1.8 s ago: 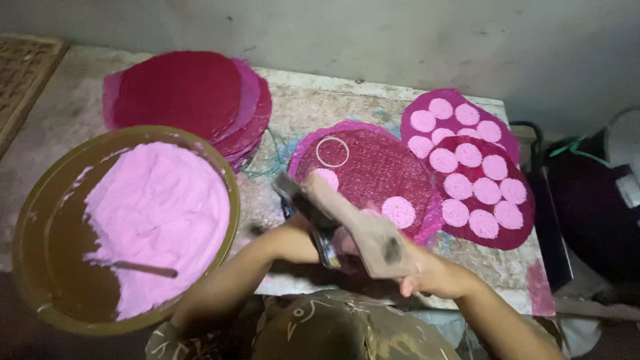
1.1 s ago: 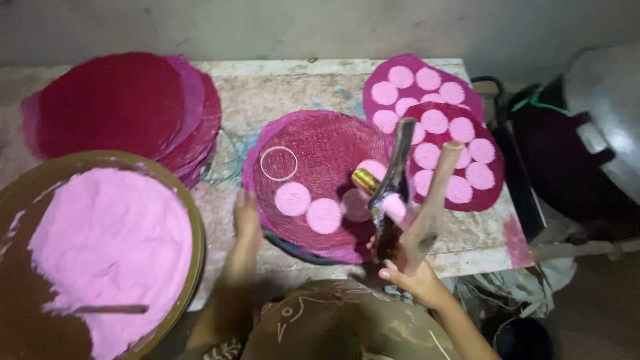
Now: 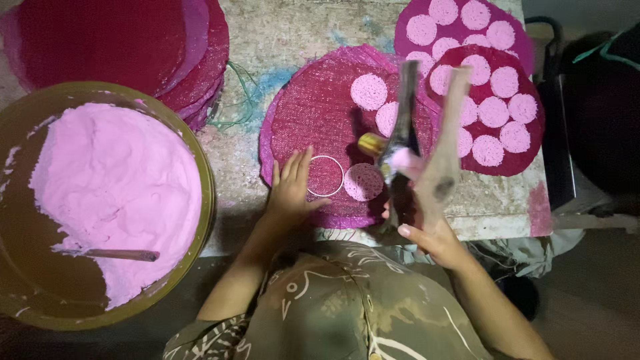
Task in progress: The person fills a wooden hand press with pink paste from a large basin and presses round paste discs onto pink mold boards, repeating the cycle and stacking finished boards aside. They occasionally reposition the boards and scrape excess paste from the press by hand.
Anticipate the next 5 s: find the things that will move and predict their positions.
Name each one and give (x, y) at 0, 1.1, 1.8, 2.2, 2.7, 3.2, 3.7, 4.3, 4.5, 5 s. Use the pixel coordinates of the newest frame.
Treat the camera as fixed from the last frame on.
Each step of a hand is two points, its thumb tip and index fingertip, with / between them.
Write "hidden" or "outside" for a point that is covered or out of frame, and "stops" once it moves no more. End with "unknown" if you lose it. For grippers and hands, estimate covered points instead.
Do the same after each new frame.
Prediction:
wooden hand press with brass nozzle: (417, 170) (319, 156) (318, 153) (335, 155) (323, 151) (418, 140) (480, 154) (404, 148) (391, 137) (369, 124)
thin white ring mold: (324, 176) (317, 177) (317, 177) (317, 177) (317, 177) (323, 175) (352, 136) (357, 142) stops
left hand: (330, 198)/(307, 146) (230, 113)/(240, 114) (234, 96)/(245, 100) (252, 108)/(265, 109) (232, 95)/(253, 95) (327, 203)/(319, 147) (356, 162)/(352, 106) (328, 96)/(364, 82) (297, 65)/(330, 75) (285, 73)/(302, 88)
right hand: (402, 230)/(400, 188) (348, 166)/(372, 193) (339, 165)/(348, 165) (354, 163)/(374, 190) (344, 167)/(344, 153) (452, 190)/(416, 154) (500, 207)/(461, 175) (435, 175)/(417, 191) (417, 144)/(419, 177) (389, 134)/(413, 155)

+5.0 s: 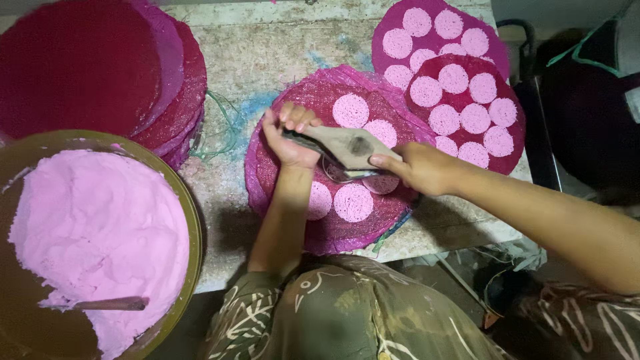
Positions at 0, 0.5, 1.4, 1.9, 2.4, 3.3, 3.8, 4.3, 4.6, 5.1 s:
wooden hand press with brass nozzle: (352, 150) (339, 144) (333, 145) (450, 150) (420, 173) outside outside outside outside outside
thin white ring mold: (341, 165) (341, 165) (341, 165) (345, 163) (302, 166) (281, 169) stops
wooden-handled spatula: (105, 304) (105, 304) (105, 304) (105, 304) (105, 304) (105, 304) (105, 304) (50, 307) (73, 303) (157, 308)
left hand: (264, 106)/(282, 120) (249, 94)/(269, 109) (255, 97)/(274, 101) (358, 181)/(333, 135) (334, 196)/(312, 134) outside outside outside outside outside
right hand: (373, 159)/(399, 175) (359, 155)/(376, 161) (359, 157)/(366, 158) (478, 193)/(438, 181) (432, 215)/(429, 210) outside outside (59, 305)/(60, 295) (80, 301)/(65, 304) (161, 311)/(135, 313)

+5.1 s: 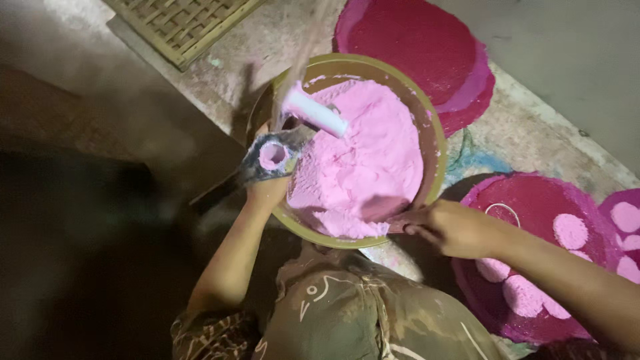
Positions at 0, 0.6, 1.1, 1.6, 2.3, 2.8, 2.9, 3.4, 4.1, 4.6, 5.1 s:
wooden hand press with brass nozzle: (280, 140) (349, 174) (348, 170) (335, 157) (334, 158) (327, 152) (319, 149) (299, 112) (242, 55) (511, 245) (588, 290)
wooden-handled spatula: (390, 227) (374, 194) (378, 180) (350, 175) (341, 180) (341, 177) (355, 173) (343, 174) (310, 185) (303, 210) (303, 210)
left hand: (297, 151)/(284, 130) (355, 179)/(355, 165) (355, 187)/(359, 152) (337, 160)/(338, 128) (328, 169)/(336, 127) (323, 151)/(328, 121) (322, 141)/(320, 119) (321, 128)/(294, 85) (271, 103)/(271, 101) (437, 255)/(444, 241) (543, 293)/(569, 271)
right hand: (420, 235)/(393, 218) (397, 201)/(388, 182) (427, 198)/(413, 175) (381, 189)/(379, 173) (371, 185)/(366, 170) (371, 189)/(370, 174) (390, 190)/(386, 173) (371, 192)/(361, 165) (344, 196)/(333, 165) outside (635, 339)/outside

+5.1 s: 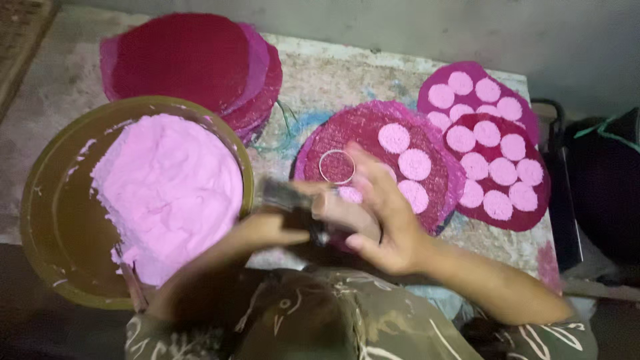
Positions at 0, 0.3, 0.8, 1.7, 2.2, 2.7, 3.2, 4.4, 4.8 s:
wooden hand press with brass nozzle: (330, 215) (379, 184) (470, 182) (379, 203) (371, 187) (351, 184) (344, 174) (390, 184) (440, 187)
thin white ring mold: (337, 167) (337, 167) (337, 167) (337, 167) (337, 167) (337, 167) (337, 167) (342, 197) (340, 180)
left hand: (325, 231)/(335, 199) (346, 174)/(349, 144) (312, 182)/(303, 164) (309, 159)/(331, 141) (299, 144)/(302, 138) (283, 138)/(290, 140) (281, 119)/(287, 126) (336, 209)/(330, 163) (339, 205)/(329, 155)
right hand: (357, 239)/(364, 176) (404, 248)/(384, 218) (444, 242)/(430, 202) (419, 240)/(385, 227) (408, 196)/(406, 227) (375, 191)/(386, 227) (364, 188)/(368, 188) (420, 216)/(399, 194) (463, 223)/(434, 207)

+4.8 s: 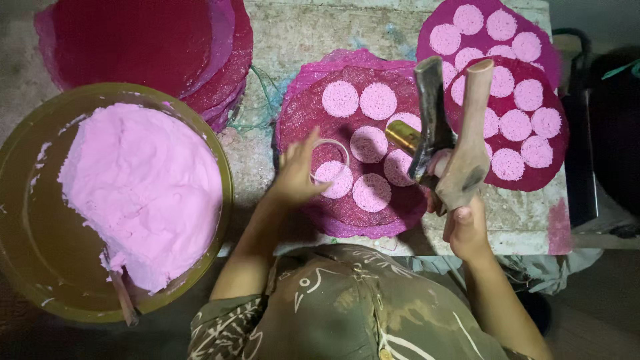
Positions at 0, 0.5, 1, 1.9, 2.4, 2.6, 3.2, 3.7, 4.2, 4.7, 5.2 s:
wooden hand press with brass nozzle: (443, 167) (453, 165) (358, 144) (327, 111) (329, 111) (325, 111) (363, 118) (455, 140) (484, 157) (478, 158) (489, 165)
thin white ring mold: (329, 160) (331, 137) (329, 138) (326, 140) (326, 140) (326, 140) (327, 140) (329, 135) (289, 117) (296, 114) (304, 109)
left hand: (331, 188)/(314, 131) (329, 139)/(312, 103) (250, 88)/(299, 71) (237, 73)/(261, 87) (242, 79)/(265, 90) (241, 72)/(263, 85) (334, 138)/(308, 111) (340, 151)/(312, 108) (302, 140)/(276, 86) (310, 136)/(287, 81) (290, 103)/(284, 92)
right hand: (469, 213)/(436, 187) (474, 210)/(441, 193) (386, 147)/(388, 180) (348, 121)/(373, 123) (350, 121)/(373, 131) (348, 117)/(367, 126) (397, 140)/(390, 136) (484, 175)/(448, 167) (508, 197)/(471, 182) (500, 198)/(462, 185) (506, 201)/(469, 196)

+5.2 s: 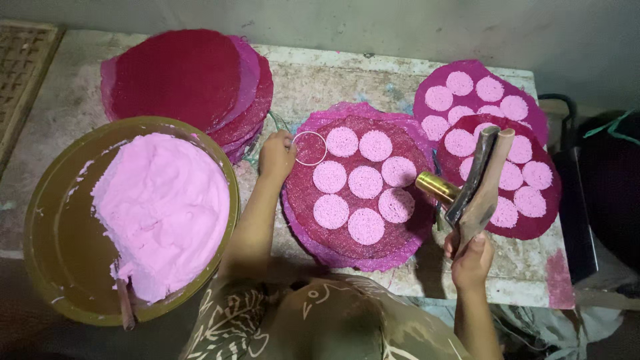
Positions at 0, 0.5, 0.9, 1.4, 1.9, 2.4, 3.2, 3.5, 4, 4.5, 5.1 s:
wooden hand press with brass nozzle: (470, 205) (331, 277) (254, 314) (120, 291) (18, 283) (21, 280) (107, 245) (125, 247) (96, 245) (107, 236) (67, 251)
wooden-handled spatula: (124, 301) hidden hidden hidden (123, 308) (82, 270) (109, 223) (78, 269) (58, 272) (50, 269) (21, 274)
left hand: (296, 141)/(292, 132) (351, 326)/(378, 288) (223, 301)/(239, 283) (138, 318)/(157, 314) (59, 278)/(53, 275) (52, 278)/(46, 274) (127, 249)/(77, 212) (137, 246)/(132, 224) (94, 241)/(87, 218) (125, 245)/(107, 221) (67, 248)/(41, 224)
right hand: (485, 238)/(455, 234) (376, 288)/(387, 252) (309, 352)/(307, 319) (123, 207)/(79, 213) (135, 297)/(129, 289) (119, 253)/(122, 251) (141, 219)/(144, 209) (148, 263)/(119, 249) (125, 258)/(109, 245) (111, 256)/(101, 241) (93, 260)/(81, 247)

